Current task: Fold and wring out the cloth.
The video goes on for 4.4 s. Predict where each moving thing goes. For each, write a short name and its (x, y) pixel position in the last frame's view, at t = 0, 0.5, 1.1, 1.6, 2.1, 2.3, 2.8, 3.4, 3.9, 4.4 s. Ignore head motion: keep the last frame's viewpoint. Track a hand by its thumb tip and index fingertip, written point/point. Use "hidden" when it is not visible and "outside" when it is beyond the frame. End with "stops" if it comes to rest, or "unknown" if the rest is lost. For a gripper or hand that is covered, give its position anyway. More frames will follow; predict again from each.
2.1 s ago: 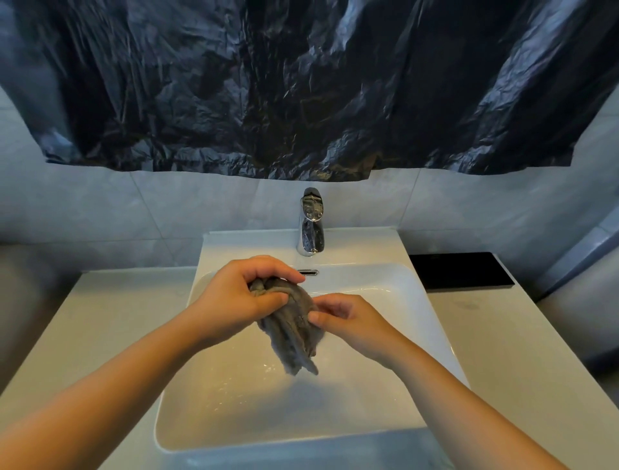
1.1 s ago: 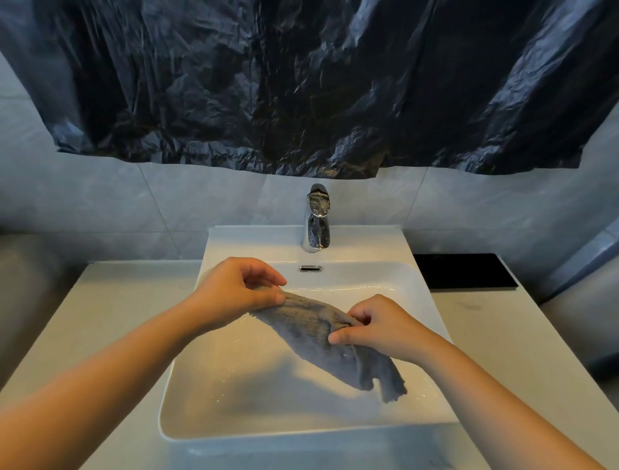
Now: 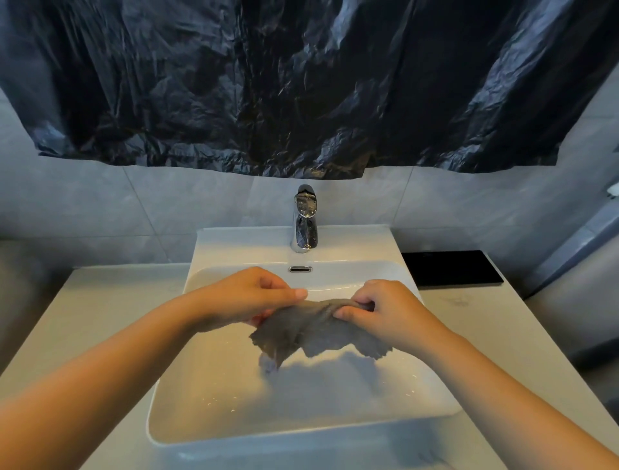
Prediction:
gray cloth: (314, 328) (314, 329) (307, 344) (301, 338) (308, 346) (307, 335) (305, 330) (306, 354) (306, 356) (308, 359)
left hand: (312, 295)/(294, 318) (304, 265)/(308, 272) (292, 305)/(279, 315) (286, 318)/(276, 310) (286, 289)/(277, 290) (286, 278)/(275, 278) (280, 283)/(268, 280) (259, 385)/(260, 379) (265, 345)/(258, 355) (259, 325)/(255, 324)
right hand: (333, 307)/(366, 326) (332, 315)/(352, 326) (340, 303)/(365, 317) (351, 321)/(394, 317) (354, 309)/(383, 291) (363, 288)/(368, 284) (353, 282)/(355, 281) (360, 372)/(354, 378) (361, 344)/(358, 350) (359, 320)/(360, 323)

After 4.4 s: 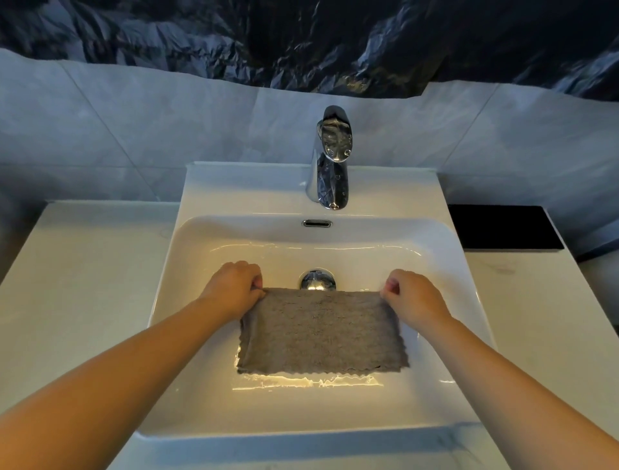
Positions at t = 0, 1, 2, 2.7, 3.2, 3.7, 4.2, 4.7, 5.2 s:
gray cloth: (321, 331) (283, 325) (268, 321) (277, 324) (275, 345) (278, 349) (339, 320) (390, 305) (407, 317)
left hand: (264, 288)/(260, 286) (249, 286)/(249, 290) (251, 280)/(246, 279) (251, 289)/(248, 283) (253, 368)/(247, 354) (270, 365)/(260, 333) (348, 342)/(343, 339) (392, 325)/(367, 292) (408, 310)/(423, 333)
right hand: (385, 290)/(387, 294) (324, 296)/(315, 290) (271, 339)/(266, 329) (311, 290)/(308, 288) (309, 362)/(305, 351) (292, 324)/(306, 329) (366, 274)/(359, 256) (393, 273)/(390, 298) (480, 293)/(429, 263)

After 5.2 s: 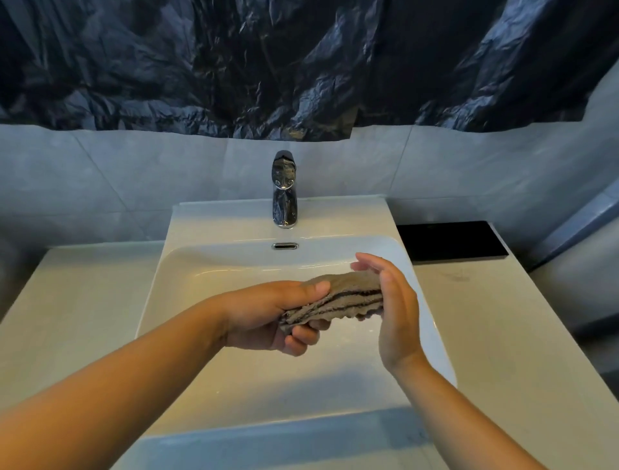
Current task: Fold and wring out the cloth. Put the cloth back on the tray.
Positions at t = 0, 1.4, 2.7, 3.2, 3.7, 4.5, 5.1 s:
gray cloth: (337, 298) (327, 300) (341, 326) (322, 370) (344, 343) (398, 342) (512, 282)
left hand: (332, 289)/(351, 310) (332, 316)/(331, 324) (335, 336)/(323, 330) (327, 368)/(331, 406) (338, 354)/(322, 340) (382, 332)/(374, 325) (494, 279)/(487, 289)
right hand: (385, 272)/(355, 258) (344, 267)/(341, 292) (367, 306)/(357, 303) (363, 319)/(343, 334) (364, 304)/(365, 347) (424, 331)/(427, 298) (533, 270)/(520, 263)

